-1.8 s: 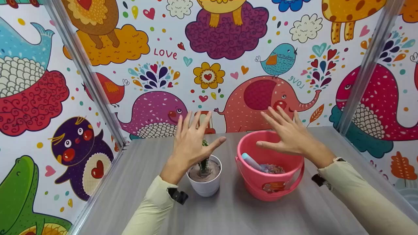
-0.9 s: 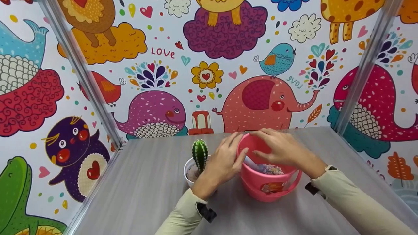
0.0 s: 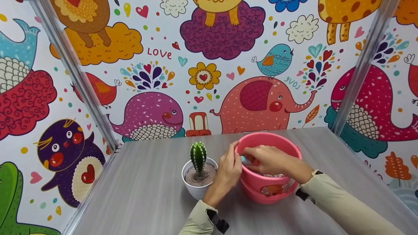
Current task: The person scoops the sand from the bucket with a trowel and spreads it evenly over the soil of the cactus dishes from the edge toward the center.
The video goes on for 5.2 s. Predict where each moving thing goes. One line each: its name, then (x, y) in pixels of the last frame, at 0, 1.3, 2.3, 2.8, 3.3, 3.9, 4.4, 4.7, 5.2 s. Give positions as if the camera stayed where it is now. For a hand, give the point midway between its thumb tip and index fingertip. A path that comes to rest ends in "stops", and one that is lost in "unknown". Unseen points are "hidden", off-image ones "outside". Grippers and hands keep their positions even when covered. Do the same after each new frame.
light blue plastic trowel: (247, 161) (267, 157) (268, 160) (271, 160) (271, 162) (268, 165) (265, 166) stops
right hand: (244, 169) (267, 145) (273, 159) (275, 157) (275, 160) (274, 164) (271, 168) stops

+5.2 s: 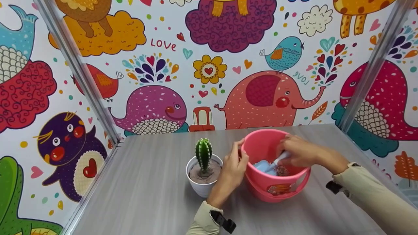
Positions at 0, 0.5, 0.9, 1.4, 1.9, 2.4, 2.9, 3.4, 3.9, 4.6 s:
light blue plastic trowel: (272, 165) (273, 163) (272, 161) (274, 158) (274, 157) (275, 155) (270, 150) (261, 150) (248, 148) (238, 147)
left hand: (246, 148) (246, 148) (245, 148) (246, 149) (245, 147) (247, 144) (223, 137) (198, 146) (205, 166) (207, 169)
right hand: (279, 167) (280, 164) (282, 162) (284, 160) (285, 159) (286, 156) (282, 152) (273, 151) (261, 149) (248, 148)

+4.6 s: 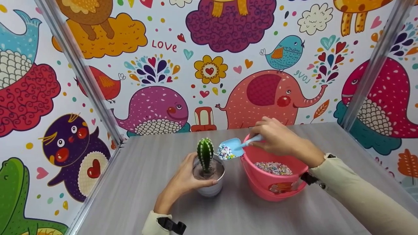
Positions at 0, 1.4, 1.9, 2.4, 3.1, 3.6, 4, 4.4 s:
light blue plastic trowel: (240, 146) (237, 144) (235, 143) (232, 144) (228, 139) (229, 139) (233, 140) (248, 140)
right hand: (249, 147) (246, 144) (245, 144) (242, 144) (237, 141) (239, 141) (247, 145) (261, 144)

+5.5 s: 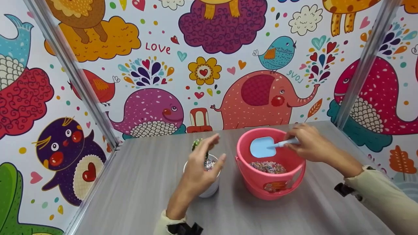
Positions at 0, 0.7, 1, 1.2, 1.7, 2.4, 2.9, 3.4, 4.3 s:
light blue plastic trowel: (272, 146) (272, 151) (275, 152) (277, 155) (276, 162) (273, 166) (268, 164) (268, 158) (271, 154)
left hand: (223, 148) (245, 149) stops
right hand: (285, 149) (280, 150) (282, 150) (282, 152) (280, 159) (278, 165) (276, 165) (278, 159) (284, 155)

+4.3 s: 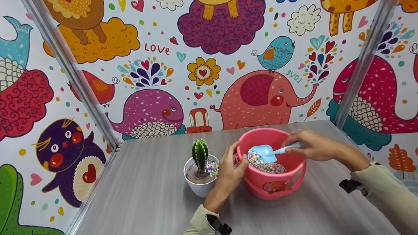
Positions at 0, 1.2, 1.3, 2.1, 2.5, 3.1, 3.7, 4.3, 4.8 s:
light blue plastic trowel: (270, 153) (271, 150) (270, 149) (256, 148) (245, 149) (235, 147) (230, 146) stops
left hand: (244, 152) (243, 146) (241, 146) (210, 144) (200, 151) (200, 168) stops
right hand: (283, 155) (283, 152) (282, 152) (270, 151) (258, 151) (247, 148) (240, 147) stops

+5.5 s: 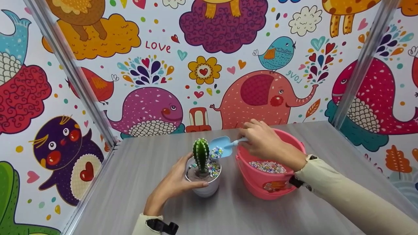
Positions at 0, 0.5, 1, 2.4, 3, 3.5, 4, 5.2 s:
light blue plastic trowel: (229, 145) (230, 148) (230, 151) (233, 149) (251, 142) (267, 140) (274, 145) (277, 158)
left hand: (201, 169) (201, 169) (203, 168) (201, 163) (193, 149) (203, 150) (228, 154) (244, 151)
right hand: (239, 146) (239, 149) (238, 151) (243, 150) (264, 144) (280, 143) (285, 146) (280, 156)

